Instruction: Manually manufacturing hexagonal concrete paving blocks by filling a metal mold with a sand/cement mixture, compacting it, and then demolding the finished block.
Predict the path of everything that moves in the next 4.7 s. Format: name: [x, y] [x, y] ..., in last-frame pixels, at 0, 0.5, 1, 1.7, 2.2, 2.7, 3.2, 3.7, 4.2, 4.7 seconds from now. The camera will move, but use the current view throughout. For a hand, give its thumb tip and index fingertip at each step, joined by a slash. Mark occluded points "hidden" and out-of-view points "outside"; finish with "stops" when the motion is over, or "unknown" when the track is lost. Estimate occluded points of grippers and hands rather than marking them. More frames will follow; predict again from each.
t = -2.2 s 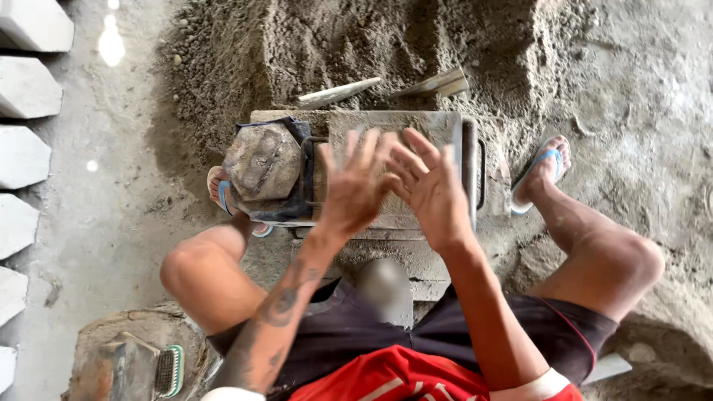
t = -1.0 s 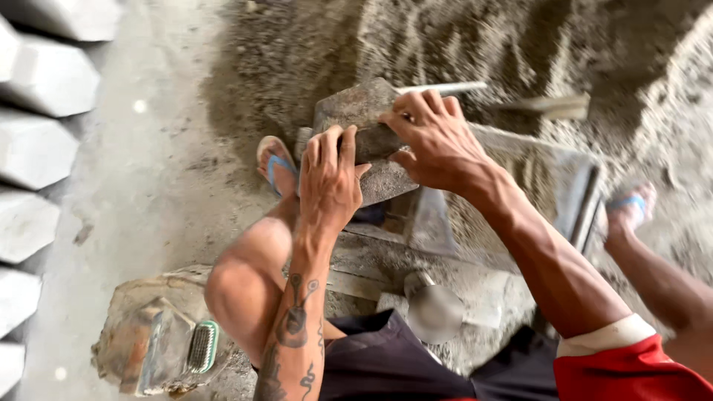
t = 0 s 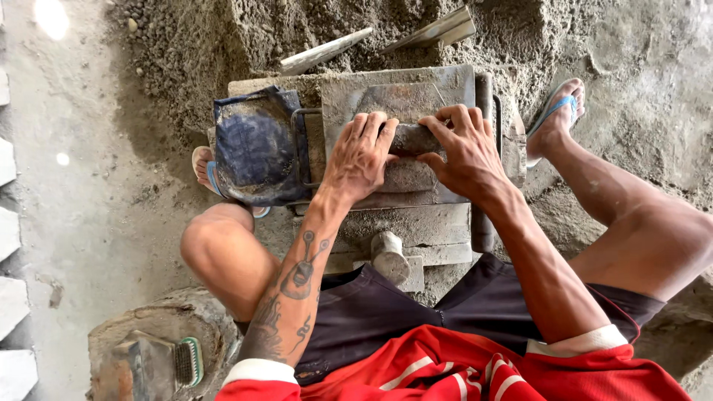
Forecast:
metal tamping rod: [483, 162] [483, 162] [482, 156] [417, 181] [458, 94] [449, 147] [448, 169] [451, 256] [441, 134] [433, 155]
left hand: [393, 152]/[395, 122] [391, 152]/[391, 121] [374, 136]/[348, 110] [351, 131]/[272, 116] [348, 142]/[294, 67] [352, 138]/[315, 60] [353, 138]/[316, 63] [339, 132]/[317, 64] [346, 132]/[313, 73] [330, 117]/[323, 75]
right hand: [422, 159]/[424, 119] [420, 157]/[419, 123] [457, 156]/[473, 138] [422, 182]/[418, 219] [455, 170]/[434, 213] [443, 177]/[431, 223] [448, 182]/[443, 232] [451, 245]/[468, 297] [444, 139]/[427, 200] [432, 187]/[425, 232]

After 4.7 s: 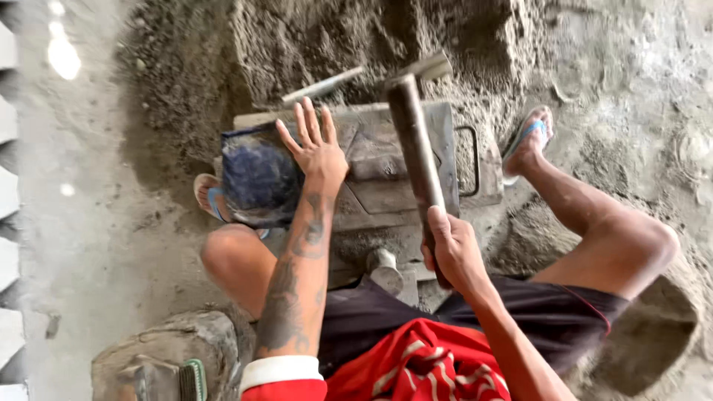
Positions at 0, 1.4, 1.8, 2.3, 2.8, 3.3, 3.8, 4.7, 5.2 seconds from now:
hexagonal metal press lid with handle: [381, 168] [381, 168] [381, 168] [381, 168] [381, 168] [381, 168] [396, 190] [405, 284] [405, 284]
metal tamping rod: [422, 178] [411, 203] [510, 187] [494, 157] [495, 158] [497, 152] [498, 163] stops
square metal mold with side handles: [390, 168] [390, 168] [390, 168] [390, 168] [390, 168] [391, 160] [394, 186] [393, 264] [393, 262]
left hand: [329, 148]/[323, 111] [333, 154]/[317, 114] [348, 164]/[310, 119] [347, 162]/[306, 121] [345, 167]/[309, 134] [324, 149]/[293, 140] [302, 176]/[304, 187] [316, 260]/[322, 269] [330, 247]/[325, 251]
right hand: [423, 206]/[419, 246] [419, 207]/[412, 249] [521, 181]/[495, 215] [486, 183]/[485, 215] [488, 184]/[494, 210] [493, 179]/[508, 180] [464, 142]/[462, 159] [454, 236]/[454, 245] [443, 233]/[444, 236]

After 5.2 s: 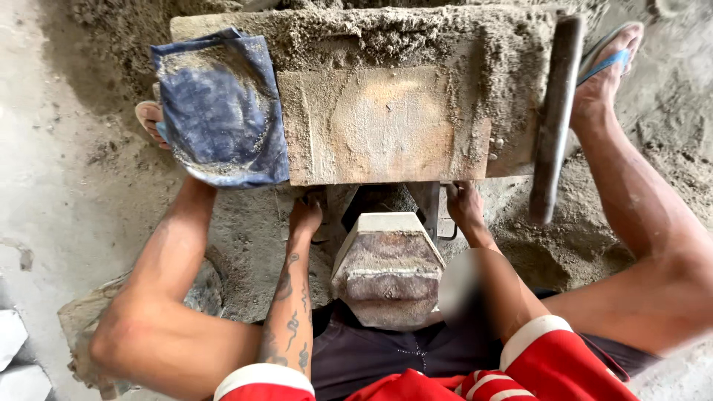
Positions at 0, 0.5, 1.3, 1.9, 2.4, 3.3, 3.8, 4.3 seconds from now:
hexagonal metal press lid with handle: [389, 280] [389, 280] [387, 268] [330, 238] [193, 94] [203, 103] stops
square metal mold with side handles: [387, 217] [375, 208] [375, 208] [375, 208] [375, 208] [375, 208] [375, 208] hidden
fresh hexagonal concrete block: [389, 228] [389, 228] [389, 228] [389, 228] [389, 228] [389, 228] [385, 244] outside
left hand: [312, 197]/[307, 199] [395, 296]/[380, 246] [372, 288]/[386, 268] [314, 255]/[327, 230] [222, 107]/[177, 80] [293, 253]/[312, 196] [304, 218]/[356, 216] outside
right hand: [450, 188]/[451, 189] [414, 266]/[406, 242] [394, 285]/[397, 255] [350, 253]/[341, 220] [228, 91]/[189, 74] [527, 217]/[480, 197] [434, 206]/[449, 183] [191, 150]/[201, 193]

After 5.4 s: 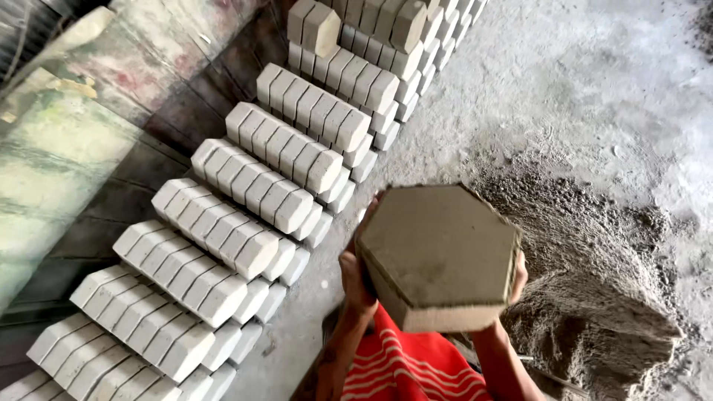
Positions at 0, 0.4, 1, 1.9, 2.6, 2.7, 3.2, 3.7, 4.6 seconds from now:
fresh hexagonal concrete block: [438, 254] [398, 85] outside [340, 43] [337, 41] stops
dark hexagonal base plate: hidden hidden hidden [354, 58] [351, 56] [350, 56] [350, 56] [350, 65] [380, 75]
left hand: [342, 255]/[377, 206] [335, 90]/[346, 74] [355, 1]/outside [319, 53]/[323, 55] [316, 49]/[319, 56] [316, 50]/[319, 56] [313, 46]/[317, 59] [316, 68]/[325, 80] [360, 91]/[356, 95]
right hand: [468, 226]/[449, 199] [460, 94]/[442, 80] outside [356, 37]/[352, 44] [357, 37]/[353, 42] [356, 36]/[352, 41] [358, 40]/[355, 45] [362, 40]/[360, 50] [387, 53]/[377, 60]

